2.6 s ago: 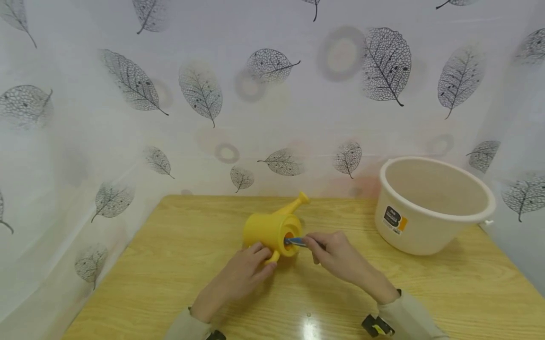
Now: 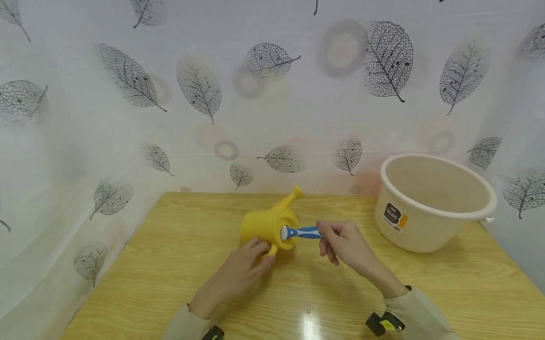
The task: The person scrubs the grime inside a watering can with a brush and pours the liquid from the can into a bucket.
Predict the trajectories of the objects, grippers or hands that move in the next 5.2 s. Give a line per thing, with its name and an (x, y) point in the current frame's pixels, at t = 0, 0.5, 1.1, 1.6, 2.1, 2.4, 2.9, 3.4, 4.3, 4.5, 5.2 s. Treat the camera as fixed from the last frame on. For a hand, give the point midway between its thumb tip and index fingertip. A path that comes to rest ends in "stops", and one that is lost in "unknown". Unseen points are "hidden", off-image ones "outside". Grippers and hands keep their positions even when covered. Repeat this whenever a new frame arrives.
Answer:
right hand: (316, 235) (306, 236) (312, 237) (313, 235) (309, 234) (312, 235) (312, 235) (306, 234) (295, 237) stops

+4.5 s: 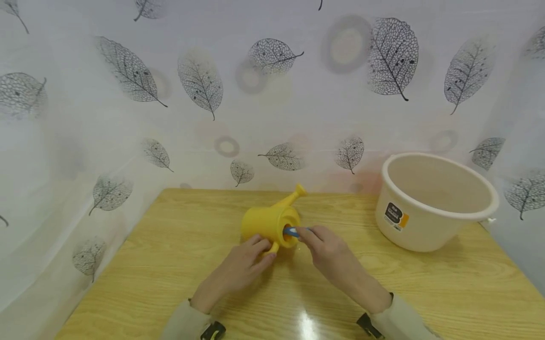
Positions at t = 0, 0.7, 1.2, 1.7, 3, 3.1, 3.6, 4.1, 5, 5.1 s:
right hand: (298, 235) (299, 236) (301, 232) (298, 239) (300, 235) (300, 235) (301, 234) (304, 234) (309, 235) (310, 234)

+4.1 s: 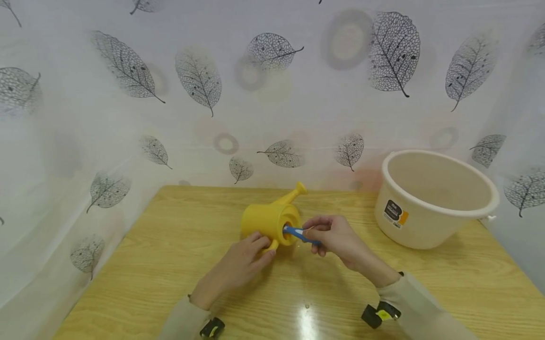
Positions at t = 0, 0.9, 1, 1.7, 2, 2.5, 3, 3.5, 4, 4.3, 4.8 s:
blue and white scrub brush: (290, 230) (293, 230) (293, 229) (296, 228) (295, 229) (290, 232) (296, 230) (301, 231) (305, 231) (308, 231) (311, 231)
right hand: (303, 232) (309, 233) (310, 232) (313, 232) (309, 237) (305, 240) (318, 238) (323, 240) (327, 241) (331, 240) (337, 240)

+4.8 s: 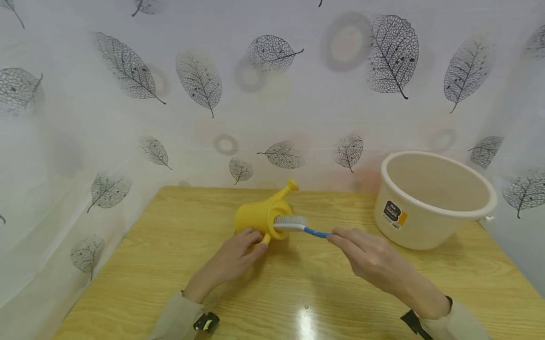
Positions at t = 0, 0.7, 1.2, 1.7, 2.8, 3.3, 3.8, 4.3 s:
blue and white scrub brush: (311, 231) (318, 232) (332, 227) (335, 232) (333, 252) stops
left hand: (267, 247) (265, 248) (262, 247) (259, 246) (252, 240) stops
right hand: (336, 240) (345, 242) (351, 242) (352, 249) (335, 287) (335, 292) (341, 280) (405, 221)

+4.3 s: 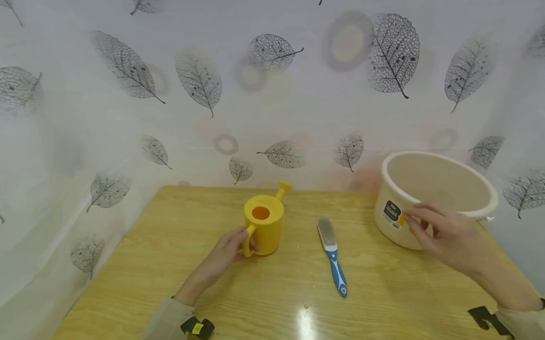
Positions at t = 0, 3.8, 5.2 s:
yellow watering can: (263, 224) (266, 225) (294, 195)
cream plastic bucket: (434, 199) (423, 212) (423, 213)
left hand: (251, 238) (260, 241) (286, 213)
right hand: (406, 221) (468, 187) (474, 188)

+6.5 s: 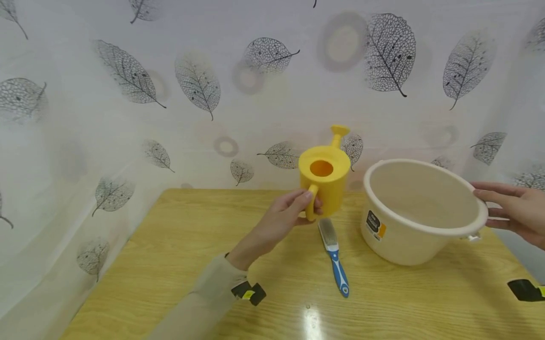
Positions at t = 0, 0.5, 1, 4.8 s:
yellow watering can: (323, 179) (340, 174) (353, 165) (377, 160)
left hand: (316, 201) (335, 195) (347, 187) (375, 196)

